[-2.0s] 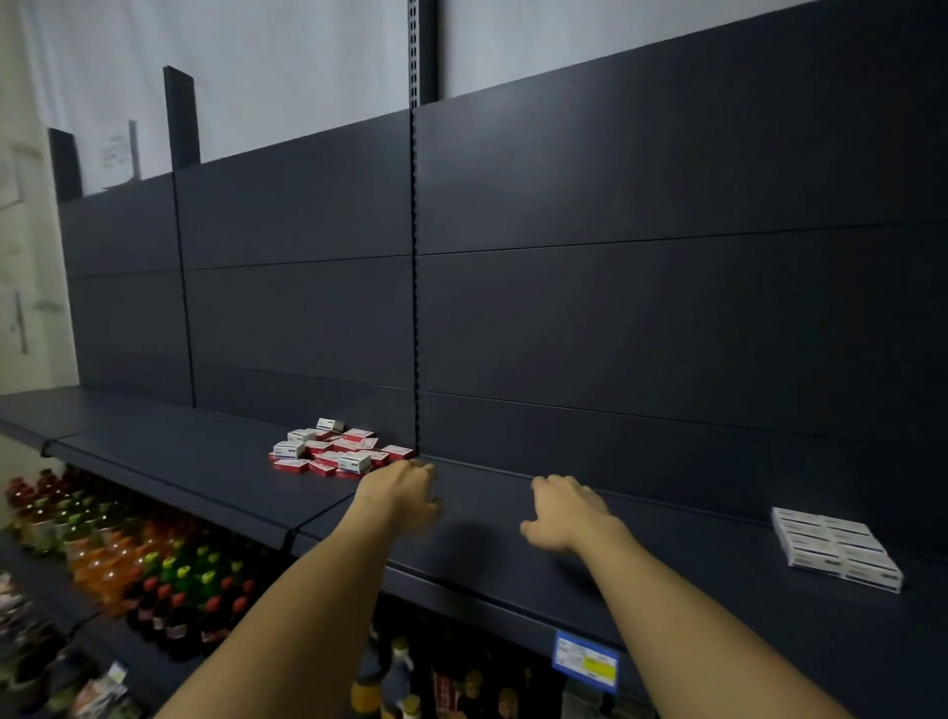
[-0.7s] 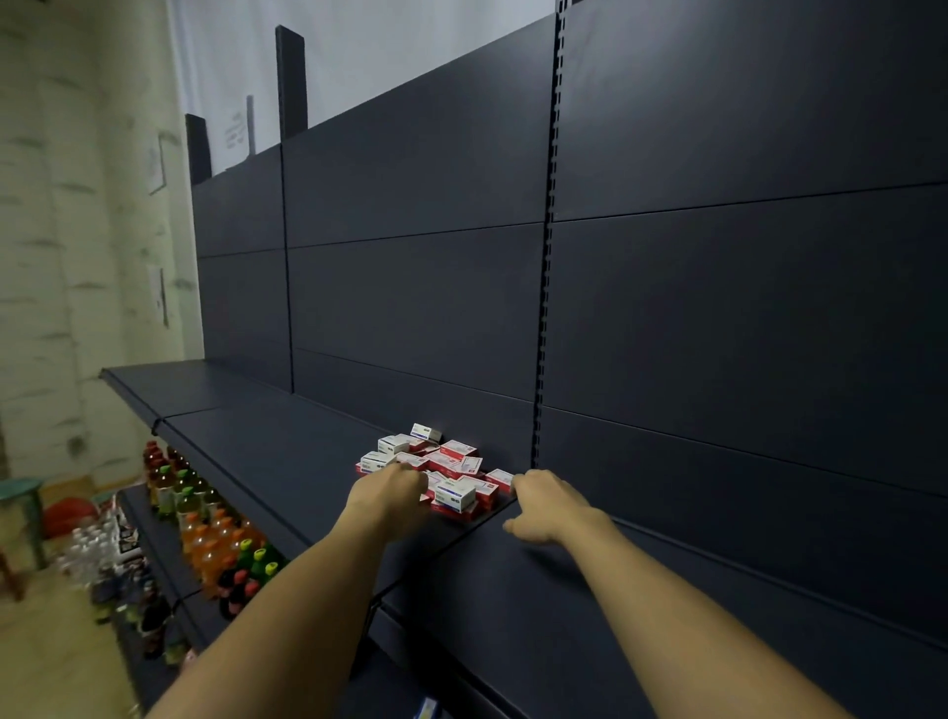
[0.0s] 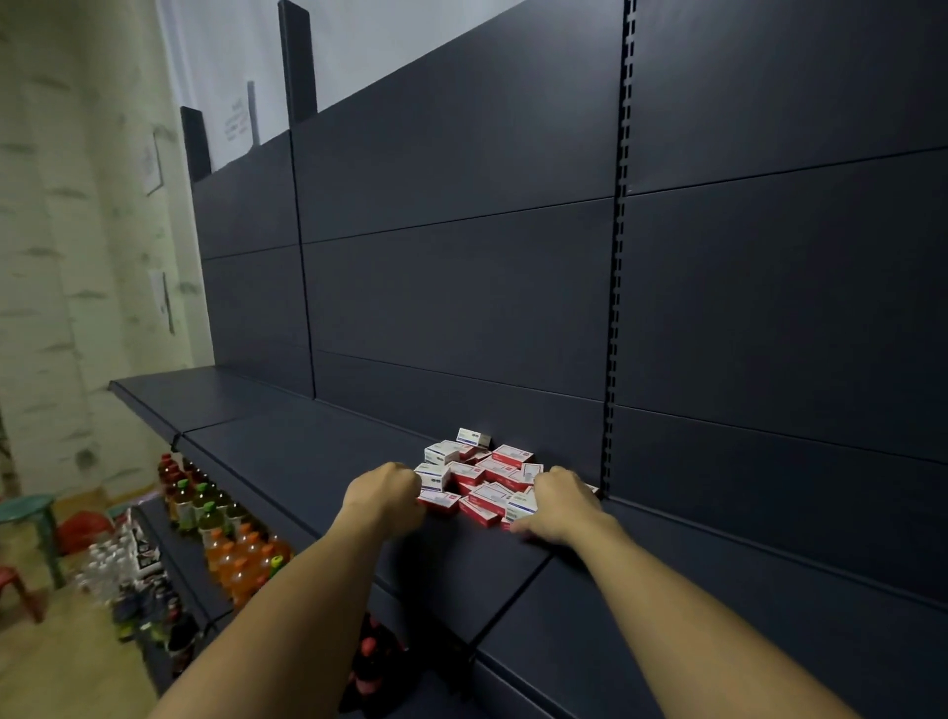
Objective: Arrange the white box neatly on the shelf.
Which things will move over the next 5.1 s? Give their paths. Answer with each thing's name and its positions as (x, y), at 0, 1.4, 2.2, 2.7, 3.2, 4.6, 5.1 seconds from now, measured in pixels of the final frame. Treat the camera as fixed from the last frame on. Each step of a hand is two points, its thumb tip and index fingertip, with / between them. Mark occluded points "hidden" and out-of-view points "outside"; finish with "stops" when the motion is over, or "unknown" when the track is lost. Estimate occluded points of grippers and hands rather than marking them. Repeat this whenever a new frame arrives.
white box with blue stripe: (521, 507) (549, 452) (771, 553) outside hidden hidden hidden
white box with blue stripe: (431, 476) (455, 452) (643, 503) (860, 591) outside hidden outside
left hand: (417, 498)/(409, 501) (453, 459)/(457, 437) (636, 516)/(637, 487) (858, 606)/(852, 558) outside unknown
right hand: (507, 523)/(537, 491) (540, 464)/(553, 425) (751, 567)/(789, 537) outside unknown

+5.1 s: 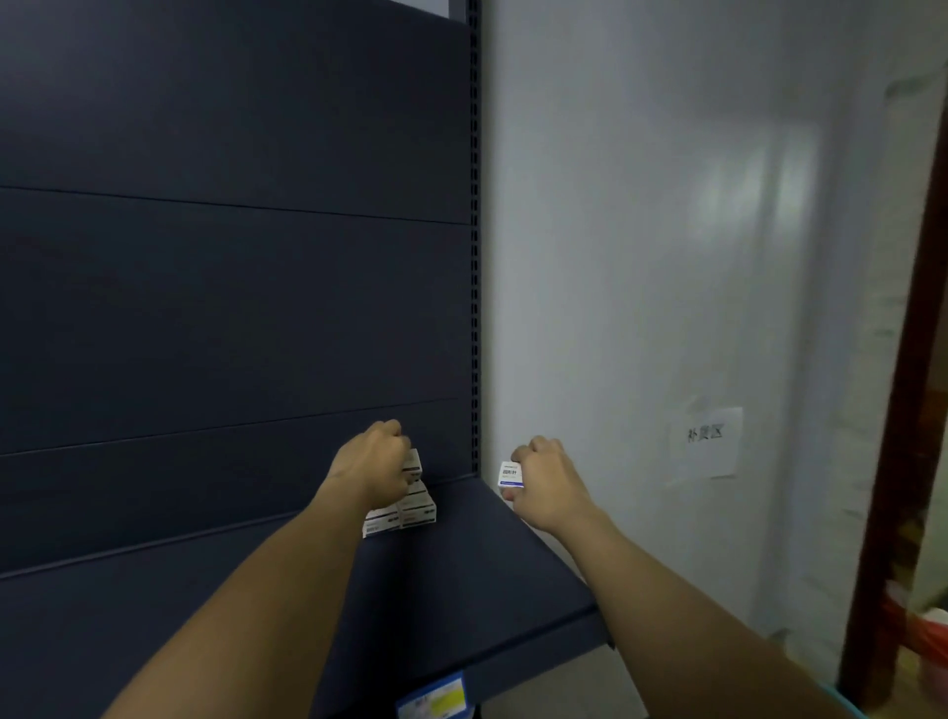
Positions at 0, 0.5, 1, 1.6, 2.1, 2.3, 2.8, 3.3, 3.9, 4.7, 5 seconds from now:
white box with blue stripe: (511, 476) (457, 497) (429, 514) (433, 519) (423, 520) (423, 521) (431, 524) (431, 524) (431, 524) hidden hidden
white box with blue stripe: (410, 464) (390, 491) (391, 521) (395, 528) (391, 528) (394, 528) (390, 534) (390, 534) (390, 534) hidden hidden
left hand: (410, 469)/(402, 457) (393, 504)/(384, 492) (400, 535)/(395, 513) (406, 536)/(395, 509) (404, 539)/(389, 508) (408, 536)/(393, 506) (336, 540)/(314, 518) (146, 621)/(124, 625) outside outside outside
right hand: (504, 485)/(513, 461) (448, 509)/(452, 482) (422, 528)/(421, 493) (431, 534)/(425, 498) (423, 531)/(413, 501) (424, 528)/(413, 502) (425, 530)/(415, 475) (334, 561)/(329, 516) outside/(27, 598) outside outside

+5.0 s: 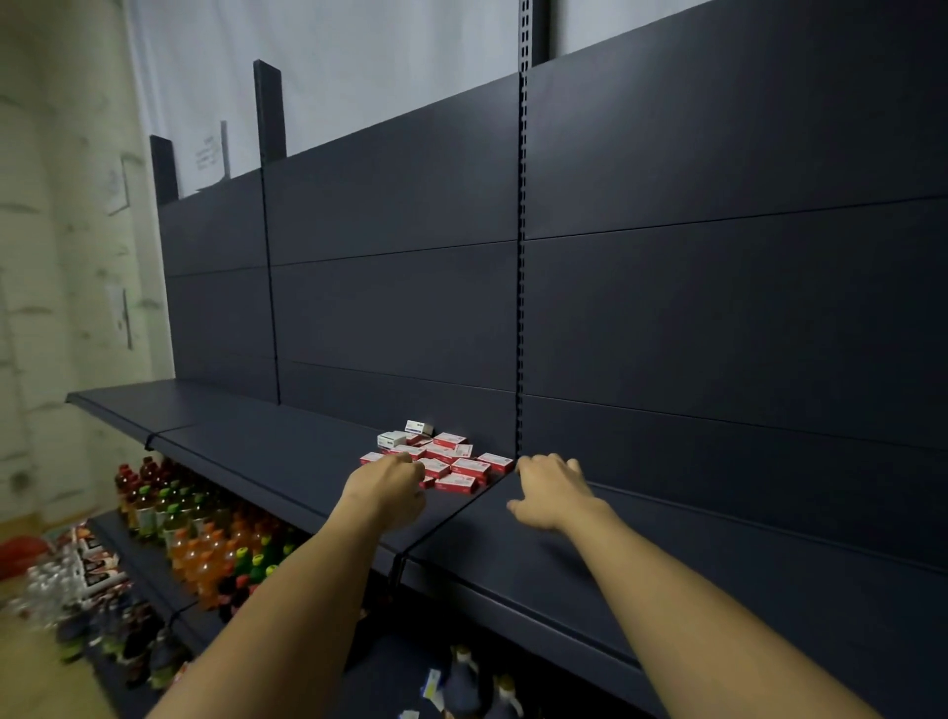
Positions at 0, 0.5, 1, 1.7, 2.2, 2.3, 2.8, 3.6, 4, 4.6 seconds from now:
white box with blue stripe: (393, 439) (393, 439) (393, 439) (392, 439) (359, 432) (354, 432) (362, 422) (466, 427) (547, 458) (710, 568)
white box with blue stripe: (419, 428) (419, 428) (419, 428) (419, 428) (415, 427) (416, 428) (417, 429) (511, 435) (621, 487) (917, 685)
left hand: (418, 487)/(418, 478) (398, 454)/(401, 448) (370, 443)/(374, 433) (388, 451)/(400, 428) (354, 435)/(367, 420) (349, 436)/(361, 421) (362, 428)/(368, 411) (462, 433)/(469, 420) (542, 464)/(550, 447) (705, 578)/(712, 545)
right hand: (511, 499)/(523, 472) (477, 451)/(483, 430) (460, 446)/(467, 429) (431, 432)/(441, 424) (407, 422)/(417, 412) (405, 423)/(418, 415) (406, 431)/(417, 414) (492, 438)/(507, 419) (599, 489)/(618, 466) (878, 677)/(922, 652)

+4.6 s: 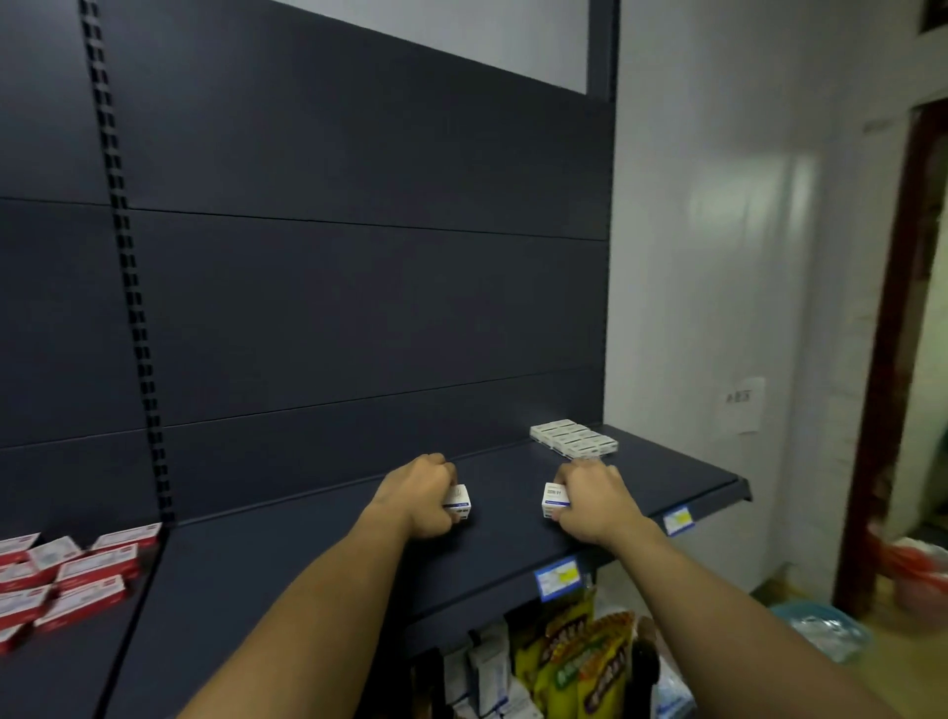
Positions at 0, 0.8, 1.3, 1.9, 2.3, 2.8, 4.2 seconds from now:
white box with blue stripe: (458, 501) (615, 460) (622, 429) (594, 411) (592, 412) (618, 441) (621, 450)
white box with blue stripe: (555, 500) (728, 482) (696, 442) (650, 416) (633, 414) (628, 440) (630, 448)
left hand: (459, 509)/(450, 484) (617, 471)/(606, 447) (623, 432)/(612, 419) (595, 416)/(586, 403) (592, 416)/(577, 406) (609, 455)/(598, 444) (618, 459)/(594, 437)
right hand: (553, 504)/(558, 480) (731, 488)/(729, 470) (689, 445)/(695, 432) (645, 421)/(645, 408) (626, 421)/(621, 405) (622, 451)/(611, 430) (617, 457)/(607, 438)

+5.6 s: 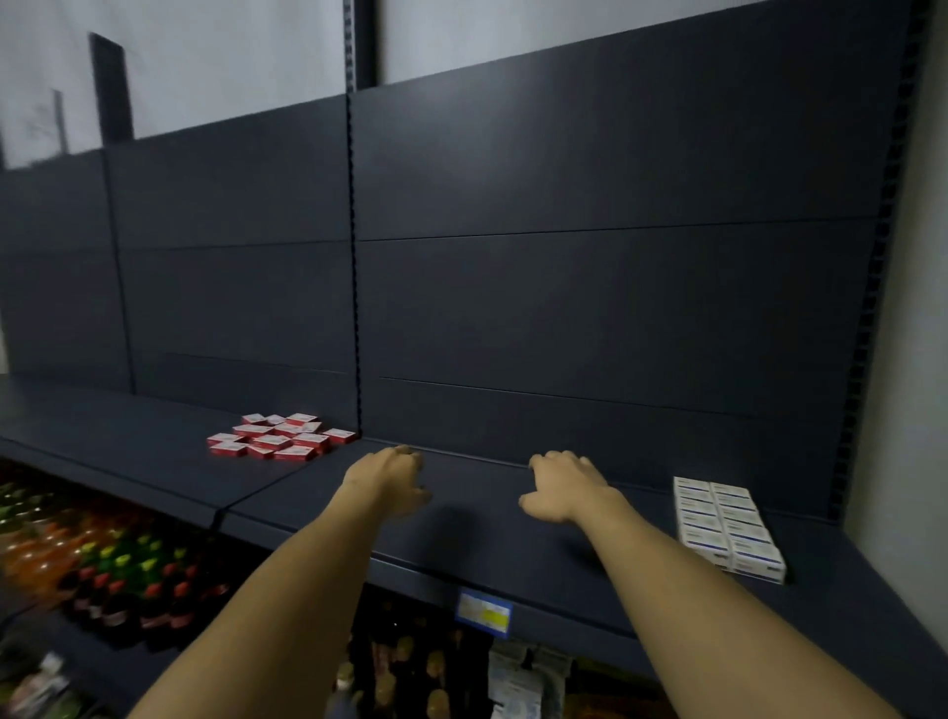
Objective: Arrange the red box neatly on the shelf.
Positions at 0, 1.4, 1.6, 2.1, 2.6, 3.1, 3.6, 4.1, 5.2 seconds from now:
red and white box: (273, 442) (273, 442) (273, 442) (277, 440) (271, 425) (276, 415) (318, 419) (367, 434) (485, 488)
red and white box: (311, 440) (311, 440) (311, 440) (311, 440) (307, 438) (312, 424) (362, 428) (408, 450) (568, 539)
left hand: (428, 488)/(419, 462) (255, 445)/(254, 438) (257, 441)/(262, 430) (269, 446)/(282, 433) (260, 431)/(266, 420) (265, 422)/(275, 409) (307, 426)/(316, 409) (351, 435)/(368, 423) (458, 487)/(480, 472)
right hand: (526, 496)/(537, 472) (317, 443)/(336, 430) (315, 438)/(330, 426) (308, 443)/(320, 431) (302, 445)/(315, 434) (308, 430)/(318, 418) (360, 434)/(370, 421) (400, 455)/(418, 440) (558, 553)/(595, 517)

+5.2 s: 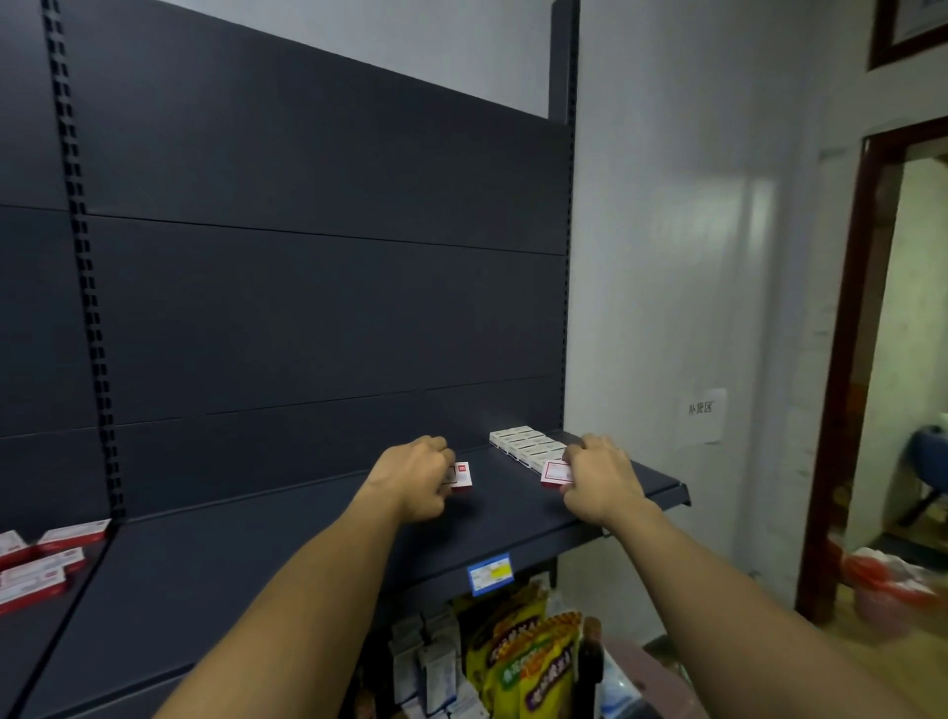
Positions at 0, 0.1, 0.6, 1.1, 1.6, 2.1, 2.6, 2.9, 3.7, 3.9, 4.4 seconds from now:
red and white box: (459, 474) (468, 473) (474, 464) (441, 439) (422, 453) (416, 461) stops
red and white box: (557, 473) (567, 472) (561, 462) (520, 433) (484, 442) (446, 452) (440, 444) (440, 443) (433, 451) stops
left hand: (446, 481)/(450, 463) (454, 479)/(458, 461) (461, 474)/(462, 457) (429, 448)/(429, 431) (413, 460)/(414, 442) (407, 468)/(407, 452) (407, 464)/(406, 454) (411, 462)/(406, 456) (407, 460)/(403, 451) stops
right hand: (566, 482)/(566, 451) (578, 479)/(575, 450) (571, 468)/(567, 437) (527, 441)/(526, 420) (489, 450)/(483, 430) (452, 463)/(445, 442) (446, 454)/(437, 432) (444, 453)/(438, 430) (438, 460)/(433, 448) stops

